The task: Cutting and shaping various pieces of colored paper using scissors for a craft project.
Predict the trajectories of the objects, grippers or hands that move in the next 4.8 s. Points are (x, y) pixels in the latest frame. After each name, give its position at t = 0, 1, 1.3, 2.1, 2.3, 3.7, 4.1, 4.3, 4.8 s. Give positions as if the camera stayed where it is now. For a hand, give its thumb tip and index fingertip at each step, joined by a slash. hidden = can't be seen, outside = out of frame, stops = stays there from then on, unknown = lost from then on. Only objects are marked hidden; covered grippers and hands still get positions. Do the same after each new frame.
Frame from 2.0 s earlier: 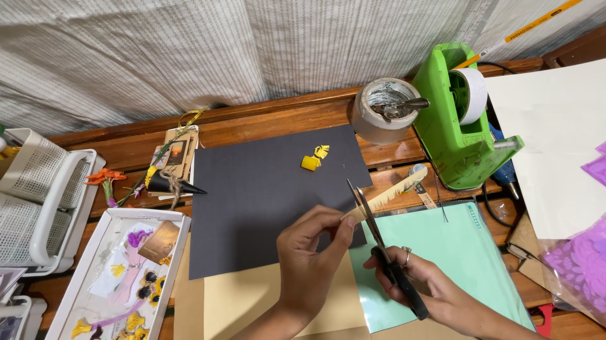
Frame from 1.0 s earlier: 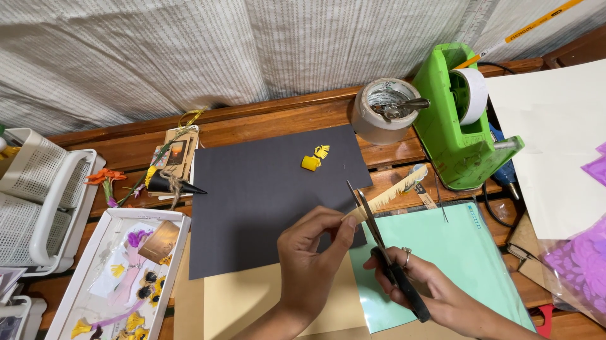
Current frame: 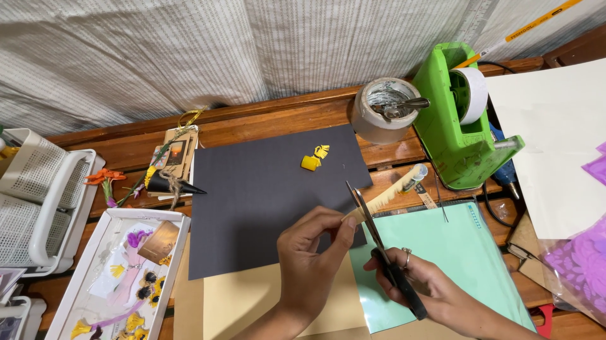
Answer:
left hand: (352, 221)/(355, 240) (352, 222)/(353, 239) (351, 221)/(353, 238) (352, 221)/(354, 238) (351, 219)/(354, 239) (352, 221)/(359, 229) (351, 222)/(356, 233) (353, 221)/(359, 228) (355, 221)/(360, 233)

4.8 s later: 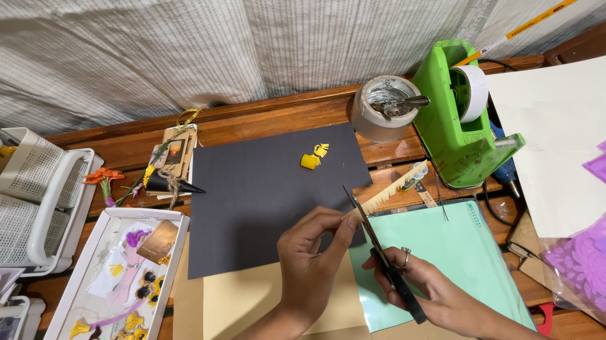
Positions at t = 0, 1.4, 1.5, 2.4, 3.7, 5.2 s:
black-handled scissors: (380, 250) (381, 249) (381, 249) (381, 249) (380, 251) (392, 248)
fringed beige paper strip: (386, 193) (388, 192) (391, 190) (389, 191) (385, 189) (370, 187)
left hand: (354, 220)/(359, 232) (351, 220)/(356, 233) (350, 221)/(355, 234) (352, 222)/(356, 238) (354, 218)/(354, 237) (345, 215)/(347, 234)

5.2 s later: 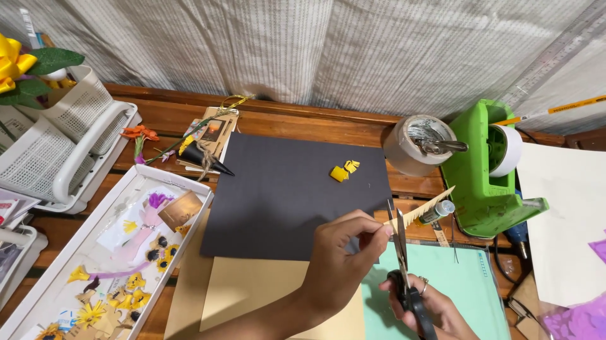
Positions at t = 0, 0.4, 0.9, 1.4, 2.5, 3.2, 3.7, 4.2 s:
black-handled scissors: (404, 276) (403, 276) (396, 273) (397, 274) (397, 274) (399, 277) (398, 276) (392, 276)
fringed beige paper strip: (419, 210) (421, 210) (423, 208) (434, 213) (432, 215) (431, 213) (428, 214) (426, 211)

